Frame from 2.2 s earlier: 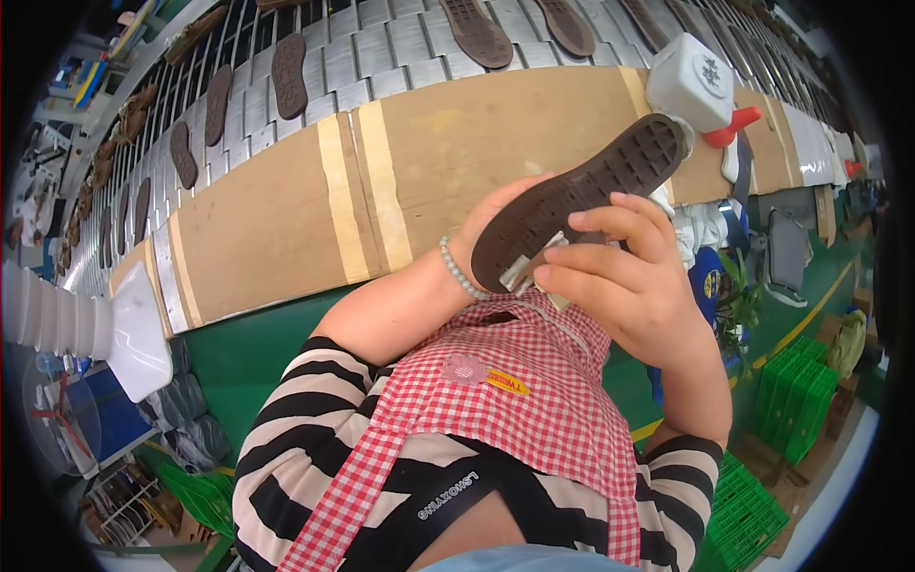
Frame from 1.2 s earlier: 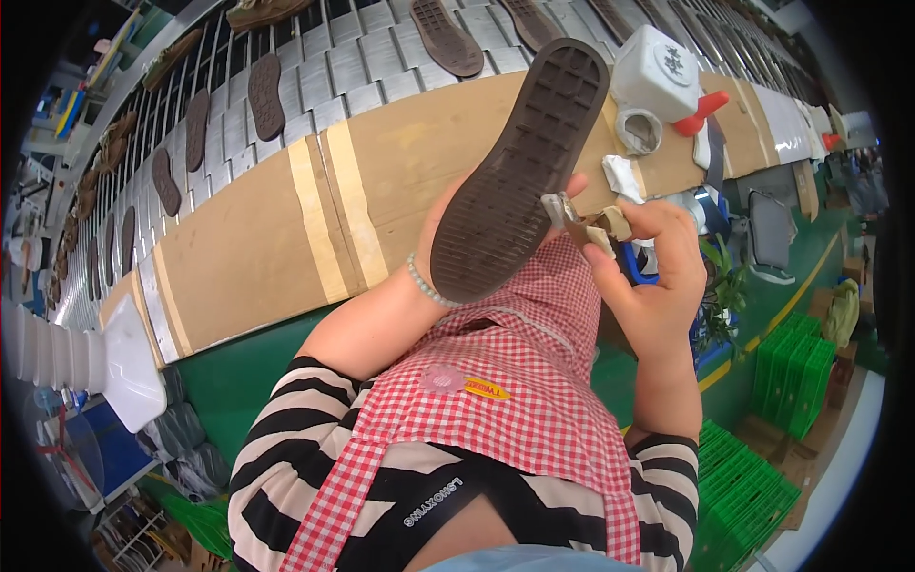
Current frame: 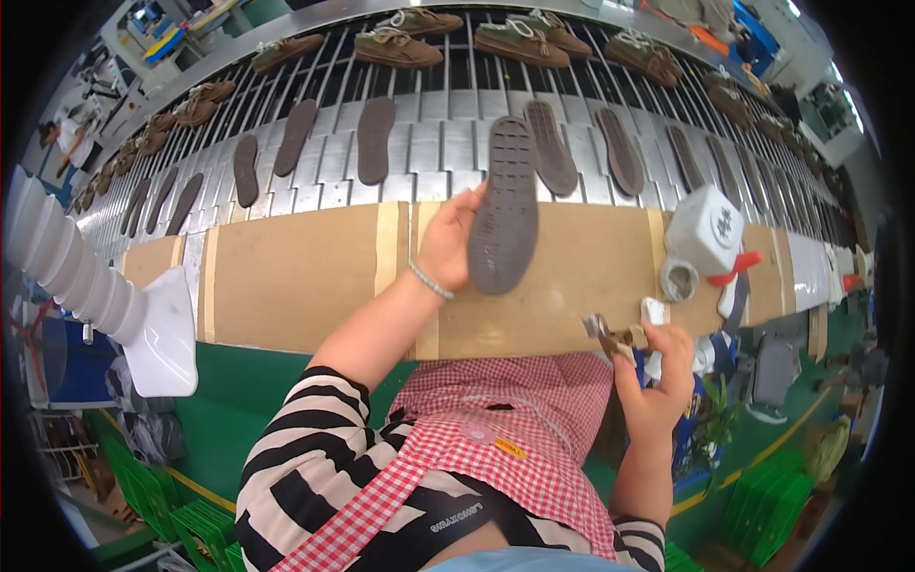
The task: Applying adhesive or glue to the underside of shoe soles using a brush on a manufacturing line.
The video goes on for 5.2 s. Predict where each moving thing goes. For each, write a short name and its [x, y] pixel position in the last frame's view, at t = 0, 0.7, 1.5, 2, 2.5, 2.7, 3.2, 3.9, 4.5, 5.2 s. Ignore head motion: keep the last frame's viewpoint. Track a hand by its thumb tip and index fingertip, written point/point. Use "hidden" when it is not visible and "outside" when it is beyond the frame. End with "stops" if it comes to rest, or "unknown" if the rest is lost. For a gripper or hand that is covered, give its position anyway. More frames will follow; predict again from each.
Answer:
brown rubber shoe sole: [505, 207] [478, 140] stops
brown rubber shoe sole: [375, 140] [362, 113] [415, 208] [522, 287] [563, 346] [565, 339] [562, 331] [559, 326] [559, 331] [546, 303]
metal glue brush with taped grip: [612, 339] [696, 326] [688, 279] [714, 307] [601, 344] [574, 364] [517, 407] [551, 406] [578, 385] [707, 297]
left hand: [470, 190]/[506, 186] [358, 137]/[345, 129] [400, 197]/[454, 185] [506, 279]/[543, 276] [547, 324]/[589, 340] [551, 322]/[590, 335] [558, 306]/[594, 320] [547, 297]/[600, 306] [545, 305]/[596, 316] [530, 280]/[579, 283]
right hand: [619, 359]/[645, 326] [688, 344]/[715, 323] [689, 289]/[701, 276] [715, 328]/[733, 304] [625, 369]/[629, 338] [598, 389]/[601, 361] [544, 423]/[538, 404] [556, 434]/[586, 402] [582, 410]/[611, 384] [705, 318]/[731, 292]

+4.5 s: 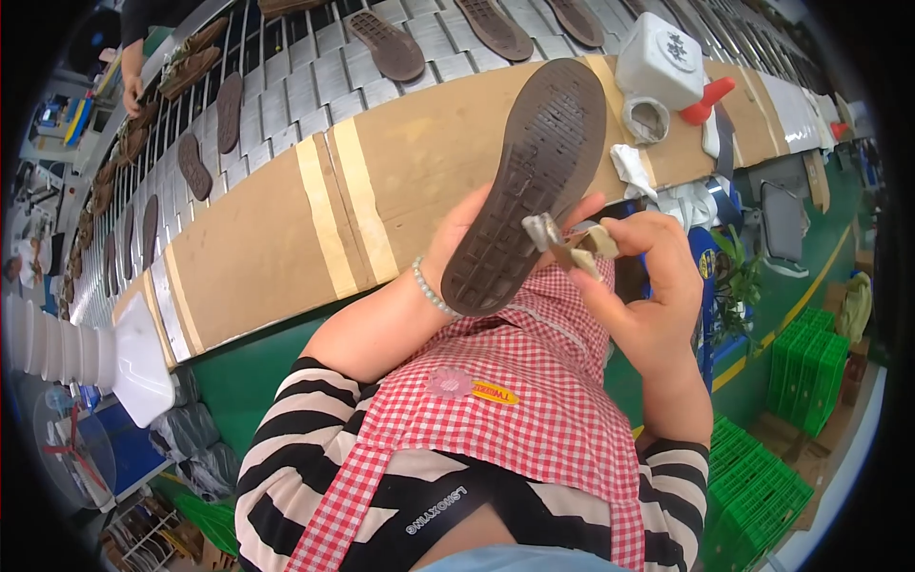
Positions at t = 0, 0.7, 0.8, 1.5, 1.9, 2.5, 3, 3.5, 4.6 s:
brown rubber shoe sole: [525, 186] [500, 169] [453, 119] [447, 203] [494, 176] [518, 182] [528, 204] [519, 183] [516, 175]
metal glue brush with taped grip: [569, 245] [686, 124] [697, 128] [692, 143] [558, 191] [486, 271] [506, 281] [565, 241] [578, 183]
left hand: [503, 167]/[565, 165] [478, 149]/[536, 139] [434, 116]/[467, 84] [385, 171]/[458, 160] [454, 155]/[507, 137] [489, 162]/[550, 150] [497, 172]/[552, 163] [478, 152]/[541, 136] [463, 153]/[521, 141]
right hand: [584, 275]/[607, 231] [691, 147]/[710, 113] [702, 144]/[721, 117] [697, 158]/[706, 139] [597, 214]/[603, 158] [535, 286]/[510, 253] [547, 304]/[519, 285] [588, 273]/[604, 215] [598, 208]/[618, 160]

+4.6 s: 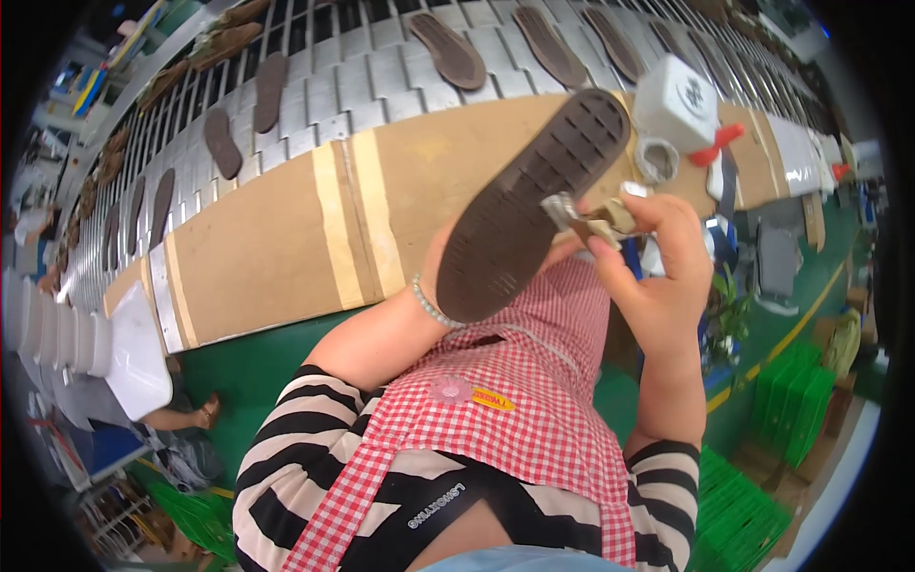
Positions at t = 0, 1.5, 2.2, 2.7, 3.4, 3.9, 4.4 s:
brown rubber shoe sole: [530, 204] [374, 76] stops
brown rubber shoe sole: [270, 92] [305, 118] [422, 209] [476, 215] [497, 223] [508, 231] [523, 256]
metal glue brush with taped grip: [589, 220] [704, 189] [679, 159] [554, 205] [474, 302] [476, 332] [515, 312]
left hand: [485, 178]/[540, 173] [259, 136]/[316, 88] [378, 205]/[423, 187] [444, 204]/[494, 192] [462, 208]/[511, 206] [482, 215]/[523, 219] [501, 228]/[556, 235]
right hand: [604, 245]/[628, 203] [708, 200]/[722, 173] [681, 165]/[693, 148] [586, 230]/[588, 180] [518, 319]/[493, 289] [520, 339]/[495, 318] [557, 342]/[528, 323]

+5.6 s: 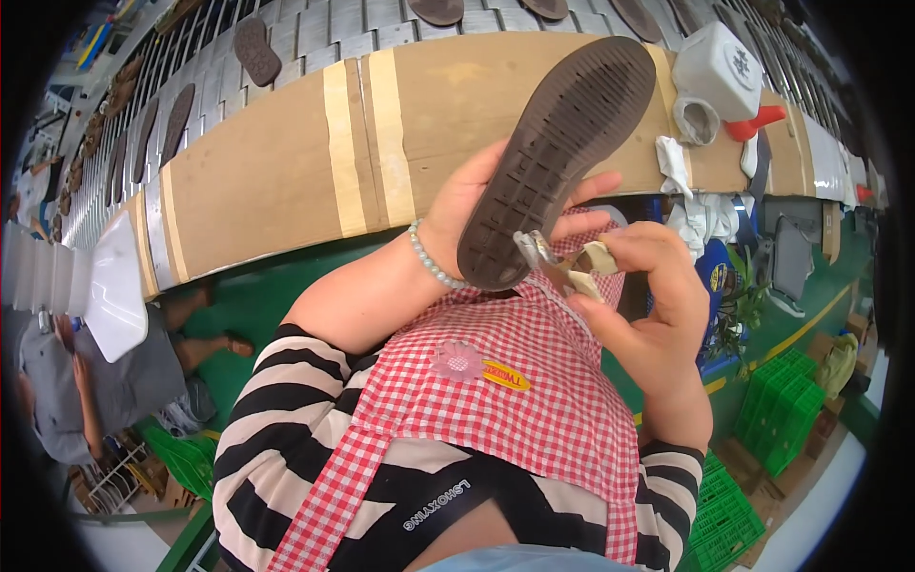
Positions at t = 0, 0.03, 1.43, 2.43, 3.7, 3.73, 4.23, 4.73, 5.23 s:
brown rubber shoe sole: [553, 162] [554, 161] [455, 57] [529, 133] [573, 173] [575, 175] [563, 151] [561, 139] [565, 157]
metal glue brush with taped grip: [563, 266] [560, 267] [743, 146] [647, 176] [540, 263] [539, 262] [613, 237] [591, 230] [669, 163]
left hand: [519, 130]/[588, 134] [518, 130]/[588, 135] [401, 40]/[449, 8] [482, 108]/[541, 96] [544, 132]/[607, 122] [546, 134]/[610, 125] [524, 112]/[602, 116] [514, 102]/[599, 111] [527, 126]/[591, 133]
right hand: [576, 299]/[608, 250] [572, 300]/[604, 251] [741, 159]/[759, 141] [658, 212]/[689, 158] [578, 290]/[557, 263] [582, 291]/[560, 263] [631, 269]/[658, 219] [615, 261]/[641, 207] [675, 200]/[710, 153]

